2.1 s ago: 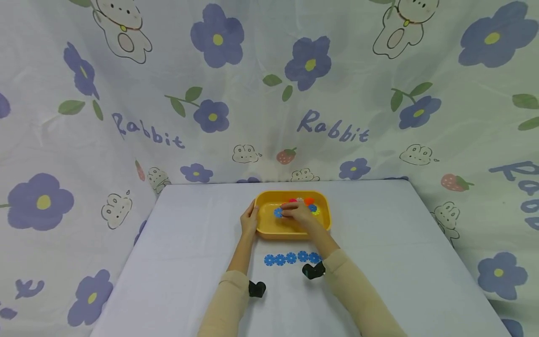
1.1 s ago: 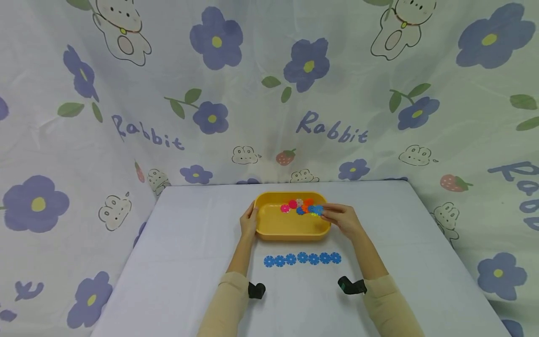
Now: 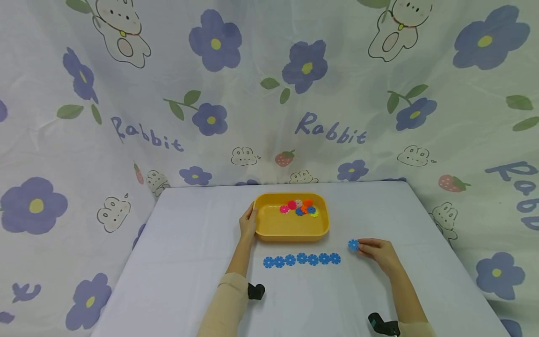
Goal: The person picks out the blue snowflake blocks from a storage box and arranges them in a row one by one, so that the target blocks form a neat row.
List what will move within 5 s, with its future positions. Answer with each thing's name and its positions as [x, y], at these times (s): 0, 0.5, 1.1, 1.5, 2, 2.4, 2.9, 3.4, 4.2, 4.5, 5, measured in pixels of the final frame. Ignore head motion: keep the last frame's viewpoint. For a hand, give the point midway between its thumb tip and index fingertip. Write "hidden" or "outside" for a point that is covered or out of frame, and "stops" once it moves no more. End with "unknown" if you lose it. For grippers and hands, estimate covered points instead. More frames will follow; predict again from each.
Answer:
blue snowflake block: [353, 245] [357, 256] [353, 258] [351, 259] stops
right hand: [357, 247] [361, 257] [356, 260] [353, 260] [350, 260] [350, 260] [353, 261] [354, 257] [317, 210] [305, 204] [295, 205]

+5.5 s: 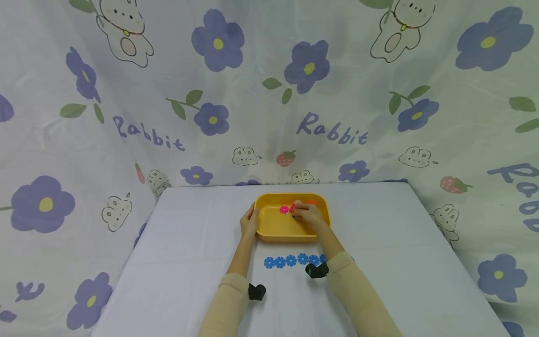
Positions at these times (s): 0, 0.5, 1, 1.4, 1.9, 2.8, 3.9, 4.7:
blue snowflake block: [297, 214] [294, 216] [293, 218] [287, 222] [277, 228] [261, 228] [295, 209] [319, 211]
right hand: [291, 209] [294, 212] [291, 216] [287, 218] [275, 222] [257, 230] [295, 208] [321, 210]

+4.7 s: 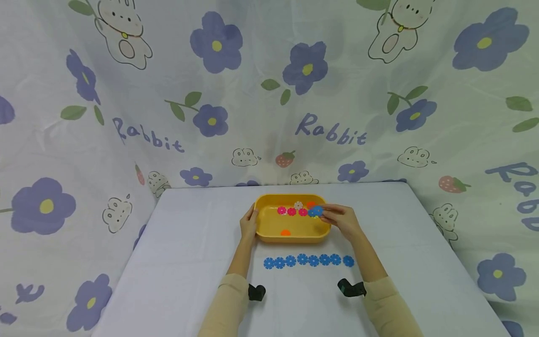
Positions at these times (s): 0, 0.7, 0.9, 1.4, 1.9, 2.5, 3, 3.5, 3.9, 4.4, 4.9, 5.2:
blue snowflake block: [318, 212] [362, 243] [370, 253] [371, 263] [366, 264] [364, 264] stops
right hand: [320, 210] [365, 245] [374, 256] [375, 265] [370, 267] [369, 267] [366, 266] [366, 264] [365, 265] [366, 264] [366, 255] [349, 232]

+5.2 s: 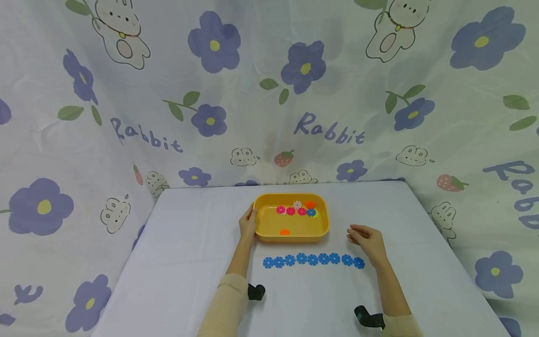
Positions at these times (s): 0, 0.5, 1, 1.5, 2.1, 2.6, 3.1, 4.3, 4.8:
blue snowflake block: [311, 213] [311, 213] [303, 211] [294, 216] [285, 218] [279, 222] [267, 229] [263, 231] [277, 216]
right hand: [347, 231] [309, 210] [299, 210] [300, 211] [284, 213] [279, 213] [264, 222] [258, 230] [276, 215]

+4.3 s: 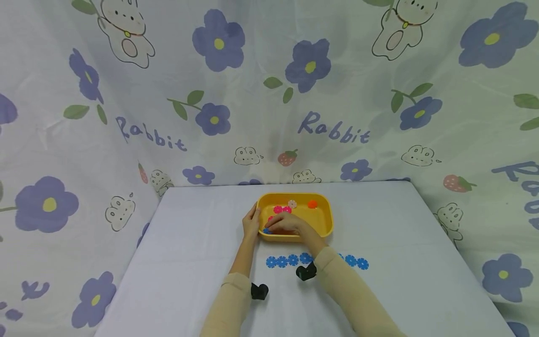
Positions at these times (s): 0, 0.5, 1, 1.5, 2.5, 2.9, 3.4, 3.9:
blue snowflake block: [266, 230] [281, 215] [311, 211] [350, 226] [379, 266] [376, 267] stops
left hand: [252, 206] [252, 207] [252, 207] [246, 209] [237, 224] [248, 209] [253, 207] [254, 208]
right hand: [261, 230] [279, 214] [312, 210] [352, 225] [384, 268] [381, 270] stops

